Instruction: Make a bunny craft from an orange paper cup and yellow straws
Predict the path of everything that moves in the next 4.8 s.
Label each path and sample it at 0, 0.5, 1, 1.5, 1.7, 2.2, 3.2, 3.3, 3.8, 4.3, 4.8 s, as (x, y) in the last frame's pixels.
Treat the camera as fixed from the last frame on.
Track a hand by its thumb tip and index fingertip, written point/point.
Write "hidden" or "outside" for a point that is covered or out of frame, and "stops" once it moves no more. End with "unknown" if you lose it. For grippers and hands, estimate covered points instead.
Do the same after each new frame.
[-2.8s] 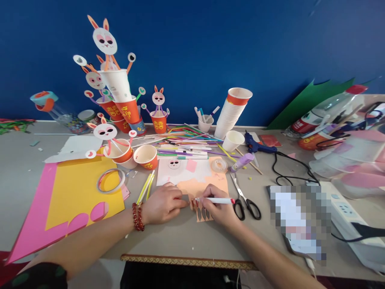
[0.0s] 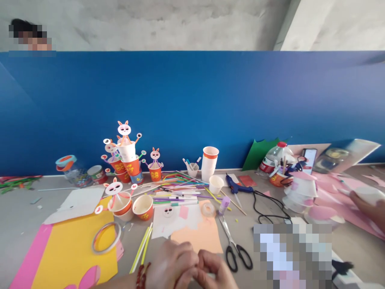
black-handled scissors: (232, 243) (232, 243) (235, 250) outside outside outside hidden hidden (207, 288) (204, 282) (203, 284)
peach paper sheet with cut-outs: (197, 239) (197, 239) (197, 239) (197, 239) (197, 239) (199, 241) (201, 235) stops
left hand: (195, 271)/(195, 272) (180, 198)/(186, 193) (182, 264)/(186, 248) (181, 266)/(185, 263) (181, 264)/(184, 262) (182, 266)/(185, 261) (192, 247)/(188, 250) (194, 248)/(190, 251) (195, 248)/(190, 253) stops
right hand: (190, 269)/(202, 278) (238, 251)/(240, 253) (243, 264)/(247, 269) outside outside outside unknown

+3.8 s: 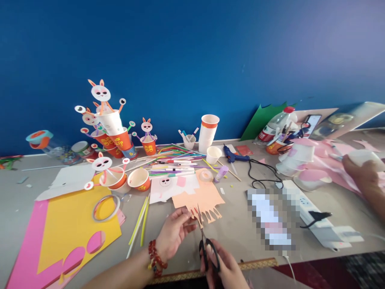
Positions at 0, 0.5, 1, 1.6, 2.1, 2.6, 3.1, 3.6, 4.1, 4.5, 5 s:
black-handled scissors: (204, 240) (201, 235) (200, 236) (200, 236) (202, 236) (208, 233) (208, 228) (206, 224) stops
right hand: (206, 243)/(201, 255) (203, 238)/(196, 250) (203, 238)/(194, 251) (202, 238)/(196, 252) (202, 239)/(200, 256) (207, 235)/(212, 249) (207, 230)/(214, 244) (206, 225)/(209, 240) (206, 225)/(209, 241) (206, 225)/(209, 241) (207, 224)/(213, 240)

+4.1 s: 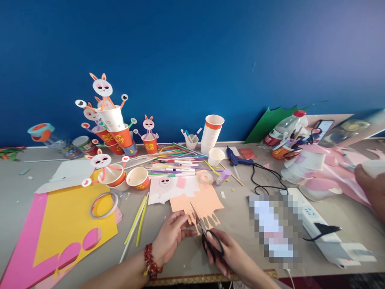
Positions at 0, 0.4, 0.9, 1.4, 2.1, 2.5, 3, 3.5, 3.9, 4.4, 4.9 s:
black-handled scissors: (204, 230) (203, 231) (204, 230) (206, 228) (230, 244) (213, 226) (199, 224) (195, 221) stops
peach paper sheet with cut-outs: (199, 201) (199, 202) (199, 202) (199, 202) (196, 204) (193, 210) (192, 212) (188, 213) stops
left hand: (190, 214)/(190, 216) (191, 214)/(190, 217) (191, 215)/(190, 217) (191, 214)/(189, 217) (188, 212)/(187, 216) (182, 214)/(181, 222) (179, 217)/(178, 224) (175, 215)/(172, 223) stops
right hand: (204, 230)/(206, 247) (205, 230)/(206, 247) (205, 230)/(210, 246) (207, 230)/(213, 243) (222, 248)/(238, 254) (210, 230)/(223, 239) (200, 224)/(210, 237) (197, 222)/(205, 230) (199, 219)/(204, 231) (198, 222)/(206, 228) (195, 224)/(206, 224)

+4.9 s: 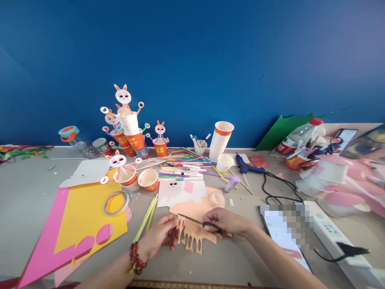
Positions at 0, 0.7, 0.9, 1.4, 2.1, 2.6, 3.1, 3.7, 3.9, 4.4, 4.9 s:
black-handled scissors: (202, 223) (201, 196) (200, 200) (204, 197) (189, 208) (189, 208) (190, 208) (190, 206) (189, 207) stops
small peach paper piece with red ear marks: (181, 224) (189, 200) (188, 204) (191, 215) (179, 200) (179, 201) (179, 200) (178, 200) (176, 196) stops
left hand: (182, 217)/(179, 226) (186, 196)/(184, 206) (186, 198)/(184, 208) (191, 207)/(187, 218) (176, 194)/(178, 201) (175, 195)/(178, 201) (175, 194)/(177, 201) (174, 194)/(174, 201) (173, 192)/(176, 199) (173, 192)/(174, 197) (173, 191)/(173, 196)
right hand: (202, 229)/(213, 230) (191, 205)/(196, 199) (191, 209)/(196, 204) (196, 205)/(200, 201) (188, 214)/(194, 217) (188, 213)/(195, 218) (188, 213)/(196, 218) (189, 212)/(197, 217) (187, 214)/(192, 218) (183, 215)/(190, 220) (183, 215)/(190, 219)

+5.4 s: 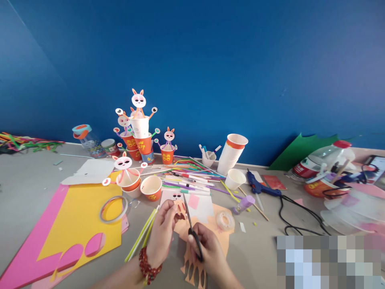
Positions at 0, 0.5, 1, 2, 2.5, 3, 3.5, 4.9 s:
black-handled scissors: (191, 226) (213, 214) (219, 214) (224, 216) (207, 218) (190, 230) stops
small peach paper piece with red ear marks: (180, 210) (193, 228) (197, 225) (198, 221) (185, 212) (180, 209) stops
left hand: (177, 204)/(177, 211) (192, 219)/(188, 233) (193, 220)/(193, 231) (194, 219)/(193, 225) (181, 205)/(183, 213) (176, 203)/(179, 209) stops
right hand: (187, 233)/(194, 241) (201, 221)/(205, 222) (205, 221)/(210, 219) (208, 219)/(212, 218) (199, 222)/(203, 230) (185, 241)/(192, 243) stops

